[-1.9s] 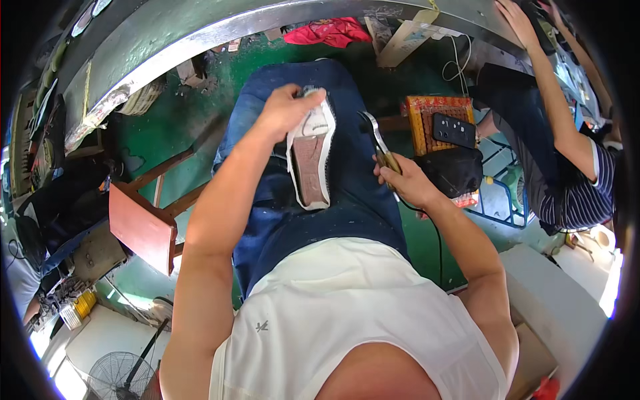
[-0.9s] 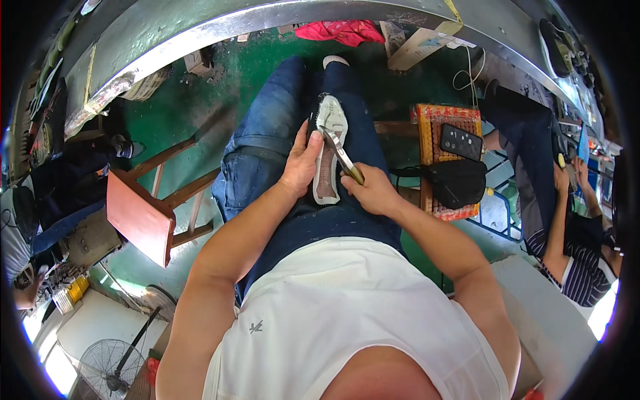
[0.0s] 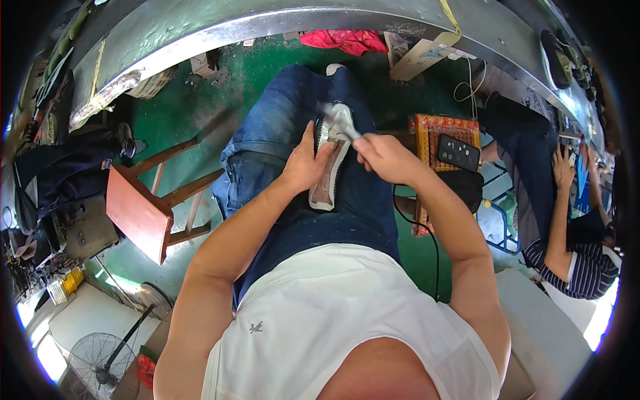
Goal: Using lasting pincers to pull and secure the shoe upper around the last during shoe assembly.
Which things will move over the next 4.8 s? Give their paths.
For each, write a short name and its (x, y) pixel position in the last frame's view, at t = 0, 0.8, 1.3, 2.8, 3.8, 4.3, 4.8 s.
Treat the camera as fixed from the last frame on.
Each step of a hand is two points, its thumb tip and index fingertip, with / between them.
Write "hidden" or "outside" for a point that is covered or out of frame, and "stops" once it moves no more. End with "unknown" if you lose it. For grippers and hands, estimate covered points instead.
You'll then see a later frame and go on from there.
metal lasting pincers: (347, 128) (342, 183) (355, 189) (383, 54) (378, 10) (379, 3) (391, 34)
black shoe on last, brown insole: (329, 157) (328, 159) (330, 160) outside outside outside hidden
black shoe on last, brown insole: hidden hidden hidden hidden outside outside (319, 133)
left hand: (328, 144)/(304, 124) (336, 147)/(330, 128) (330, 152)/(313, 128) outside outside outside (316, 150)/(300, 118)
right hand: (362, 131)/(362, 151) (366, 194)/(369, 177) (368, 203)/(375, 195) (392, 77)/(411, 48) (394, 21)/(405, 1) (392, 15)/outside (392, 53)/(409, 40)

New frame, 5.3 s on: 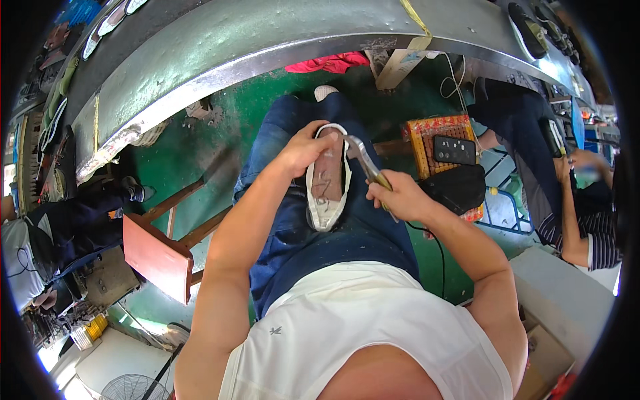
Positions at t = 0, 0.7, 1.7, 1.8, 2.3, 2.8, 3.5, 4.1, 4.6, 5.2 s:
metal lasting pincers: (369, 167) (364, 171) (341, 134) (346, 127) (377, 163) (353, 197) (348, 195) (350, 172) (343, 152) (337, 177)
black shoe on last, brown insole: (327, 177) (320, 223) (327, 186) (322, 178) (328, 186) (339, 181) (330, 186) (325, 180) (328, 178) (330, 180)
left hand: (335, 137)/(331, 124) (345, 246)/(311, 185) (331, 212)/(310, 172) (319, 187)/(307, 169) (324, 197)/(331, 176) (333, 208)/(317, 178) (304, 178)/(324, 173) (312, 178)/(308, 161) (329, 184)/(326, 156) (320, 196)/(306, 179)
right hand: (371, 187)/(373, 189) (344, 214)/(342, 194) (339, 195)/(350, 149) (333, 176)/(351, 144) (370, 190)/(372, 181) (391, 206)/(373, 179) (380, 207)/(380, 200) (366, 189)/(364, 170) (348, 168)/(361, 166) (349, 196)/(361, 195)

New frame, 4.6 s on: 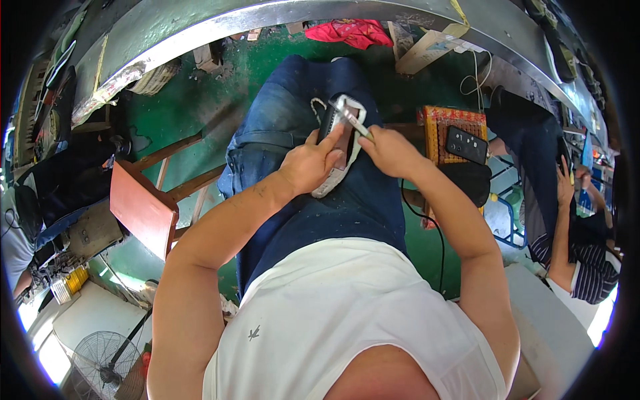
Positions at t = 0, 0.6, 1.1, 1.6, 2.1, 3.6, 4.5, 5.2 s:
metal lasting pincers: (355, 122) (345, 146) (359, 155) (399, 152) (376, 160) (355, 150) (388, 133) (371, 172)
black shoe on last, brown insole: (338, 143) (338, 147) (338, 146) (334, 126) (344, 150) (336, 155) stops
left hand: (335, 153)/(336, 124) (323, 164)/(311, 145) (327, 190)/(312, 142) (343, 86)/(332, 72) (322, 124)/(334, 123) (315, 130)/(319, 127) (346, 130)/(330, 125) (348, 134)/(333, 128)
right hand: (358, 139)/(371, 140) (355, 168)/(367, 170) (365, 177)/(373, 183) (394, 174)/(389, 167) (388, 179)/(385, 156) (359, 169)/(372, 168) (397, 153)/(389, 162) (382, 189)/(391, 185)

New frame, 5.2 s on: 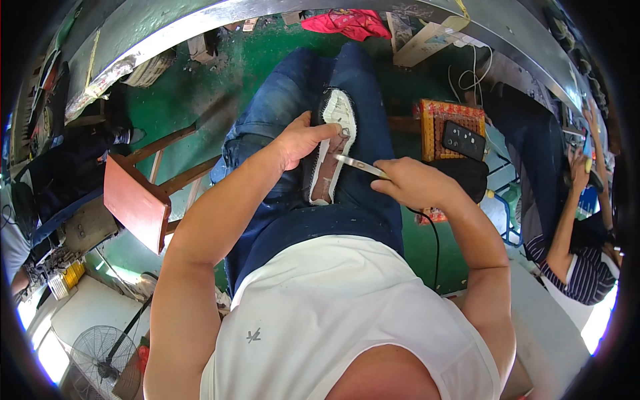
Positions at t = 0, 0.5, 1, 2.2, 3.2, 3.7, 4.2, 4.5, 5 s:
metal lasting pincers: (364, 167) (370, 169) (363, 187) (391, 133) outside outside outside outside outside
black shoe on last, brown insole: (331, 147) (337, 147) (341, 145) (311, 84) outside outside outside stops
left hand: (341, 127)/(327, 120) (344, 153)/(324, 111) (334, 157)/(309, 116) (286, 100)/(305, 75) outside outside outside outside outside
right hand: (375, 185)/(385, 181) (377, 183)/(389, 181) (371, 199)/(387, 196) (393, 130)/(381, 148) outside outside outside outside (404, 1)/outside

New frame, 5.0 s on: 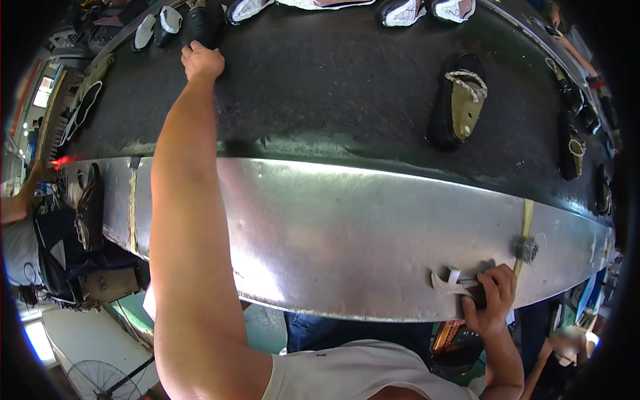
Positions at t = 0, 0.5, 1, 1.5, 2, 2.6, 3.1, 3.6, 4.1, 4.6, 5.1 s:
metal lasting pincers: (463, 286) (459, 285) (452, 286) (460, 298) (438, 369) outside (368, 364) outside stops
black shoe on last, white insole: (204, 24) (194, 39) (148, 269) (362, 398) (378, 389) outside (342, 394) outside outside outside outside
left hand: (217, 49)/(193, 45) (183, 57)/(182, 67) (175, 274)/(192, 234) (355, 377)/(357, 348) (407, 349)/(412, 322) (349, 366)/(356, 341) (342, 337)/(345, 326) (363, 386)/(369, 388) (350, 384)/(357, 353) outside/(367, 368) (371, 396)/(367, 384)
right hand: (466, 298)/(482, 277) (462, 296)/(479, 276) (460, 274)/(479, 258) (469, 289)/(487, 274) (429, 362)/(428, 353) (374, 392)/(367, 386) (372, 358)/(375, 346) (392, 355)/(368, 370) (381, 360)/(366, 368) (383, 366)/(379, 373) (390, 376)/(390, 364)

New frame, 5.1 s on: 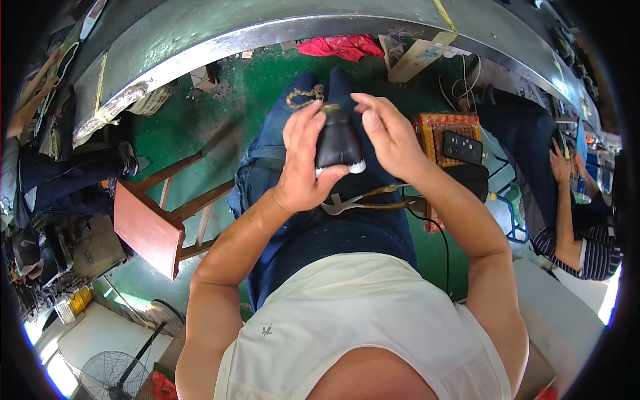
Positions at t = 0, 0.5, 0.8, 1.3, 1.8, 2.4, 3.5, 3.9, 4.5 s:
metal lasting pincers: (360, 202) (360, 202) (360, 202) (360, 202) (383, 203) (355, 177) (373, 144) (350, 130) (342, 175)
black shoe on last, white insole: (337, 138) (331, 155) (326, 140) (303, 107) (335, 162) (338, 162) stops
left hand: (349, 171)/(322, 113) (346, 185)/(325, 152) (344, 165)/(307, 132) (312, 134)/(290, 105) (331, 152)/(328, 148) (325, 198)/(326, 152) (331, 164)/(332, 134) (340, 173)/(341, 139) (331, 191)/(312, 155)
right hand: (358, 120)/(354, 114) (339, 146)/(326, 127) (331, 119)/(315, 110) (324, 137)/(323, 84) (407, 222)/(398, 204) (383, 188)/(370, 165) (389, 163)/(392, 157) (365, 147)/(375, 145) (360, 187)/(369, 181)

